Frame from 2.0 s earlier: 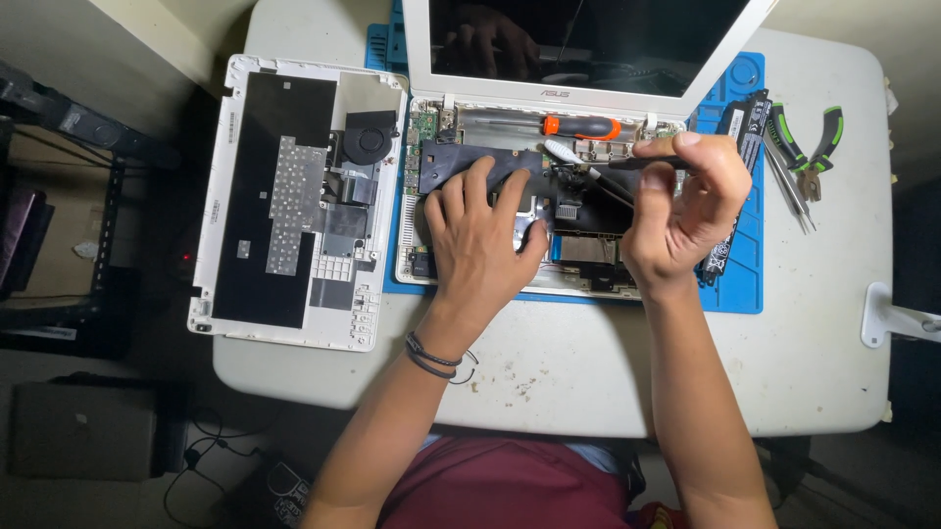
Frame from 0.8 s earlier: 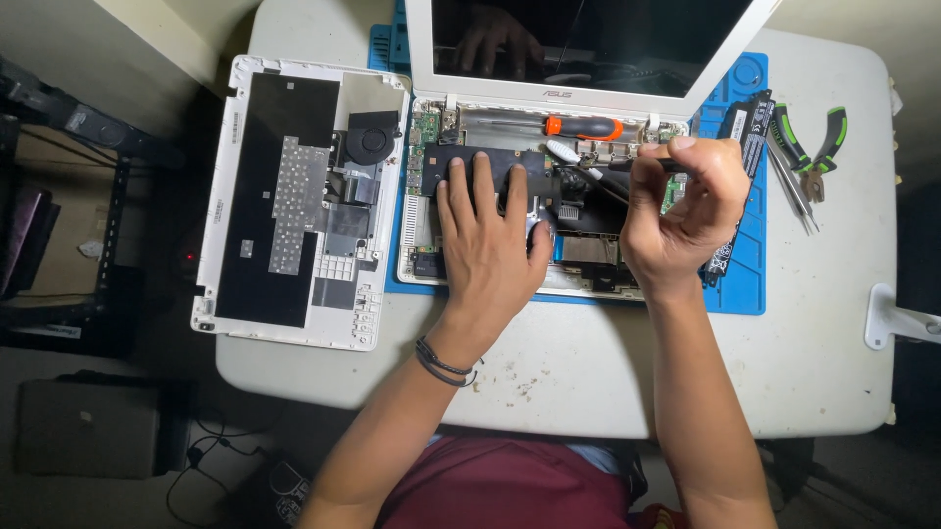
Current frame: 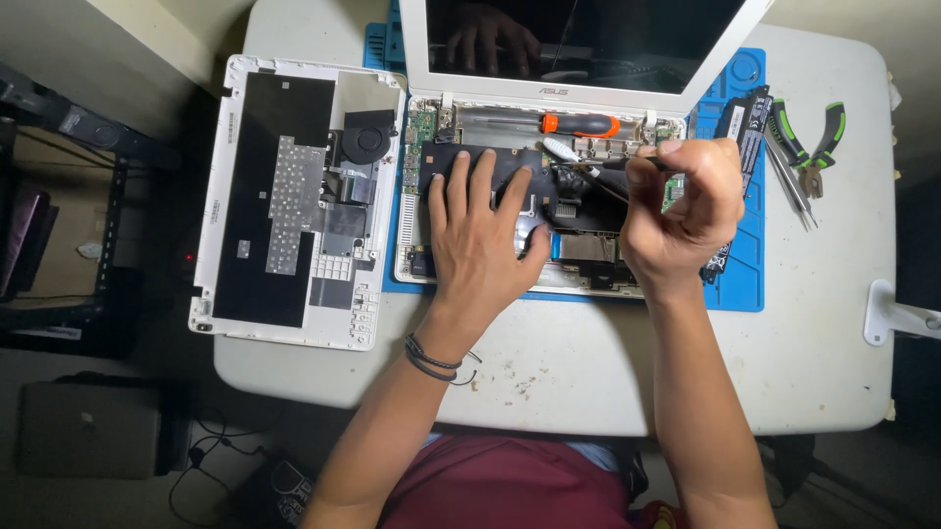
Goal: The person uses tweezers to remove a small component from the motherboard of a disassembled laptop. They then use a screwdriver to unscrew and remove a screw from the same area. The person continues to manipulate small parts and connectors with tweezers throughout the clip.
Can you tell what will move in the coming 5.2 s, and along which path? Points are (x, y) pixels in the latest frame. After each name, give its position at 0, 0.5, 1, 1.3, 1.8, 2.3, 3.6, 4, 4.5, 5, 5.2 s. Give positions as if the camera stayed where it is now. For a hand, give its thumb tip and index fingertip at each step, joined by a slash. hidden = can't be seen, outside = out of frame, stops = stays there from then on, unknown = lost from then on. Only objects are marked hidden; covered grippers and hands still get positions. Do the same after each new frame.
black precision screwdriver with blue cap: (620, 165) (625, 164) (638, 165) (630, 174) (629, 172) (624, 170) (620, 172) (662, 172) (673, 175) stops
left hand: (537, 232)/(525, 176) (536, 235)/(524, 175) (530, 209)/(510, 171) (539, 205)/(536, 177) (539, 204)/(543, 191) (541, 205)/(542, 194) (535, 205)/(536, 209) (523, 202)/(524, 200) stops
right hand: (639, 160)/(665, 150) (648, 155)/(671, 144) (711, 155)/(743, 141) (702, 153)/(732, 133) (699, 157)/(727, 131) (693, 143)/(724, 126) (682, 142)/(712, 125) (752, 149)/(782, 131) (774, 152)/(817, 132) stops

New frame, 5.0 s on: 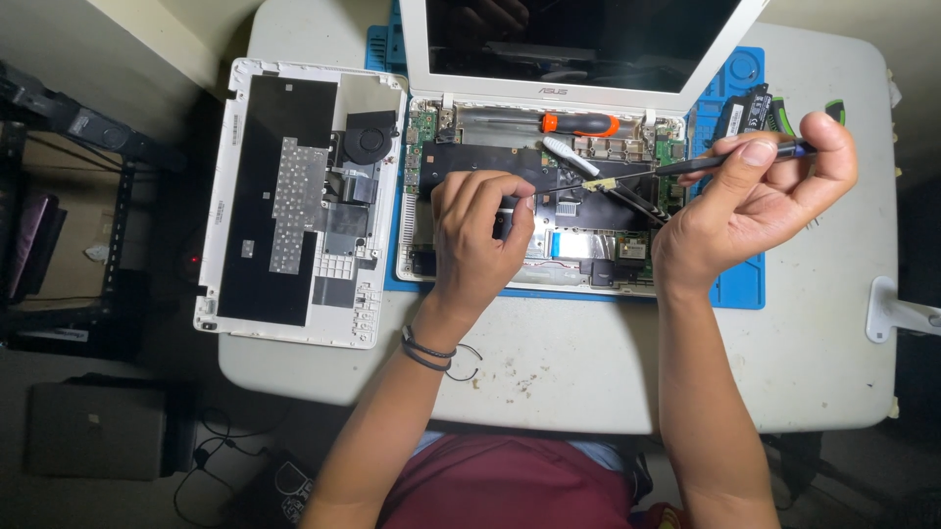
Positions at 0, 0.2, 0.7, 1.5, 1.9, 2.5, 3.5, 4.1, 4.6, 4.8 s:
black precision screwdriver with blue cap: (670, 170) (670, 171) (664, 171) (601, 194) (598, 196) (582, 195) (564, 161) (540, 157) (525, 170) (533, 162)
left hand: (523, 198)/(526, 196) (523, 199)/(527, 198) (517, 204)/(521, 197) (459, 193)/(493, 209) (458, 191)/(489, 209) (459, 200)/(489, 202) (480, 238)/(512, 203) (483, 218)/(513, 204) (487, 221)/(502, 203) (487, 219)/(504, 207)
right hand: (767, 147)/(810, 127) (767, 145)/(807, 126) (762, 145)/(799, 125) (656, 177)/(707, 143) (642, 187)/(687, 152) (599, 186)/(639, 147) (601, 136)/(615, 89) (548, 142)/(541, 115) (523, 153)/(517, 124) (557, 130)/(539, 103)

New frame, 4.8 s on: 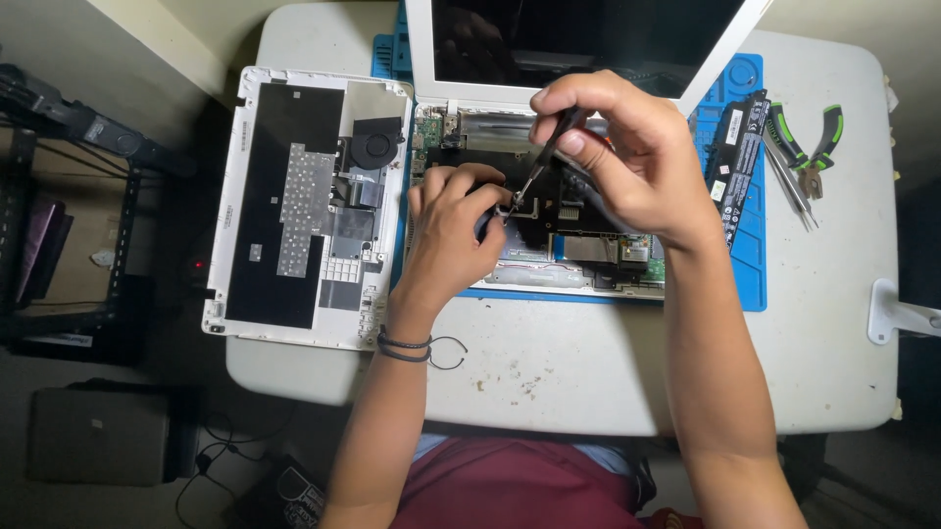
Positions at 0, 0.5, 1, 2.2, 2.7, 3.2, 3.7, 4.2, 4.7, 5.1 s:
right hand: (563, 133)/(545, 107) (551, 139)/(545, 113) (569, 124)/(542, 109) (581, 98)/(561, 78) (567, 106)/(572, 95) (562, 106)/(568, 106) (573, 111)/(550, 83) (558, 116)/(550, 93) (553, 119)/(554, 99) (556, 131)/(544, 119)

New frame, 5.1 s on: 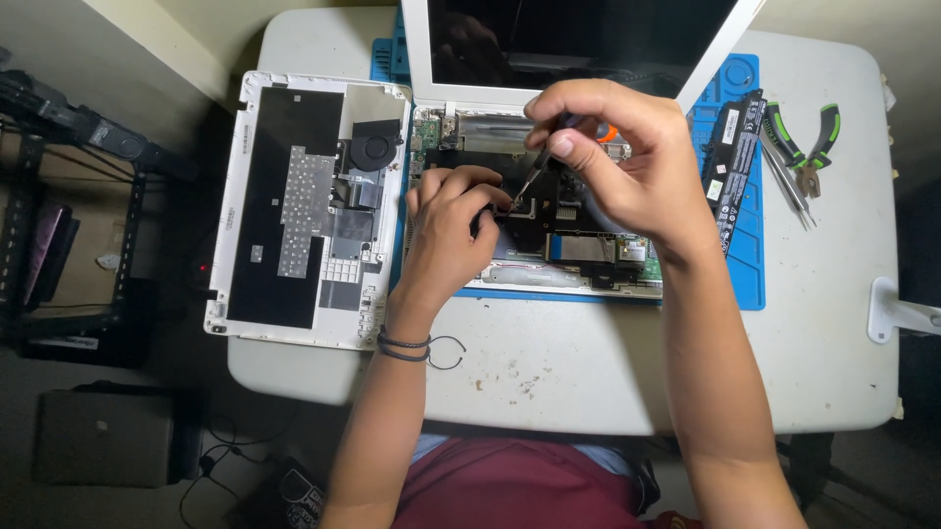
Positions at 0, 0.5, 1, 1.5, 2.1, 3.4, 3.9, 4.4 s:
black precision screwdriver with blue cap: (540, 163) (539, 165) (588, 144) (592, 157) (592, 158) (614, 163) (639, 154) (637, 153)
left hand: (483, 215)/(508, 213) (484, 216)/(507, 210) (482, 215)/(507, 212) (515, 211)/(518, 202) (520, 206)/(524, 193) (503, 202)/(506, 200) (512, 208)/(516, 206) (512, 209)/(515, 204)
right hand: (549, 131)/(537, 120) (542, 128)/(545, 133) (620, 106)/(628, 94) (644, 120)/(655, 112) (645, 128)/(655, 116) (682, 110)/(690, 109) (729, 106)/(737, 105) (723, 106)/(733, 106)

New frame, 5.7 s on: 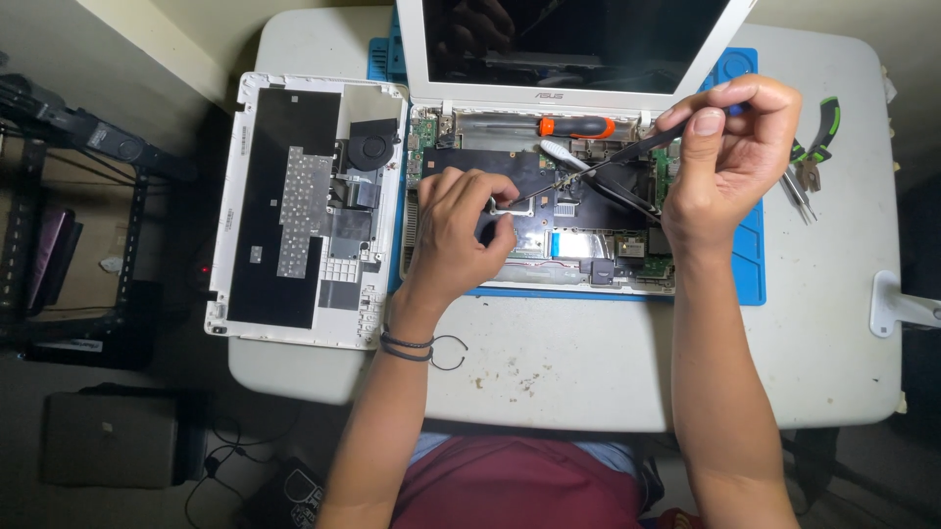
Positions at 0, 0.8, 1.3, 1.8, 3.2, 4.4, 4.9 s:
black precision screwdriver with blue cap: (623, 156) (560, 197) (531, 197) (496, 188) (498, 183) stops
left hand: (504, 220)/(512, 203) (460, 204)/(489, 220) (463, 208)/(492, 218) (462, 209)/(489, 217) (496, 207)/(508, 191) (503, 211)/(494, 182) (499, 208)/(491, 179)
right hand: (710, 108)/(722, 103) (600, 158)/(605, 135) (539, 175)/(542, 138) (497, 153)/(479, 123) (503, 145)/(488, 129) (505, 159)/(485, 156) (509, 162)/(483, 127)

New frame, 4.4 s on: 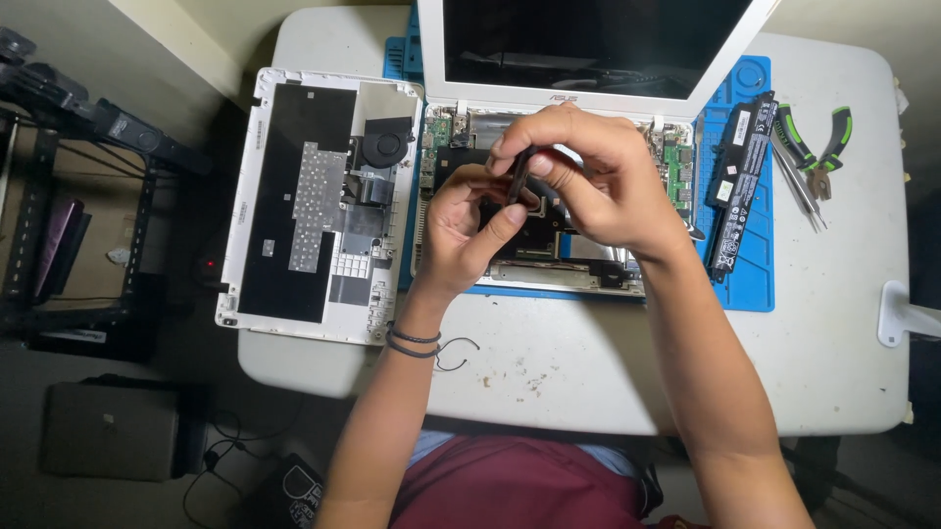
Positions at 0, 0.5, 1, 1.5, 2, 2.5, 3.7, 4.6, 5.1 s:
left hand: (519, 210)/(511, 182) (516, 208)/(508, 179) (511, 207)/(514, 170) (524, 204)/(519, 173) (514, 199)/(523, 183) (514, 195)/(532, 187) (510, 194)/(529, 179) (515, 202)/(533, 189) (516, 199)/(526, 183)
right hand: (526, 158)/(506, 155) (531, 162)/(506, 127) (505, 163)/(511, 155) (514, 159)/(515, 141) (533, 146)/(508, 121) (530, 147)/(522, 134) (522, 156)/(516, 134) (517, 158)/(520, 145) (513, 158)/(522, 146)

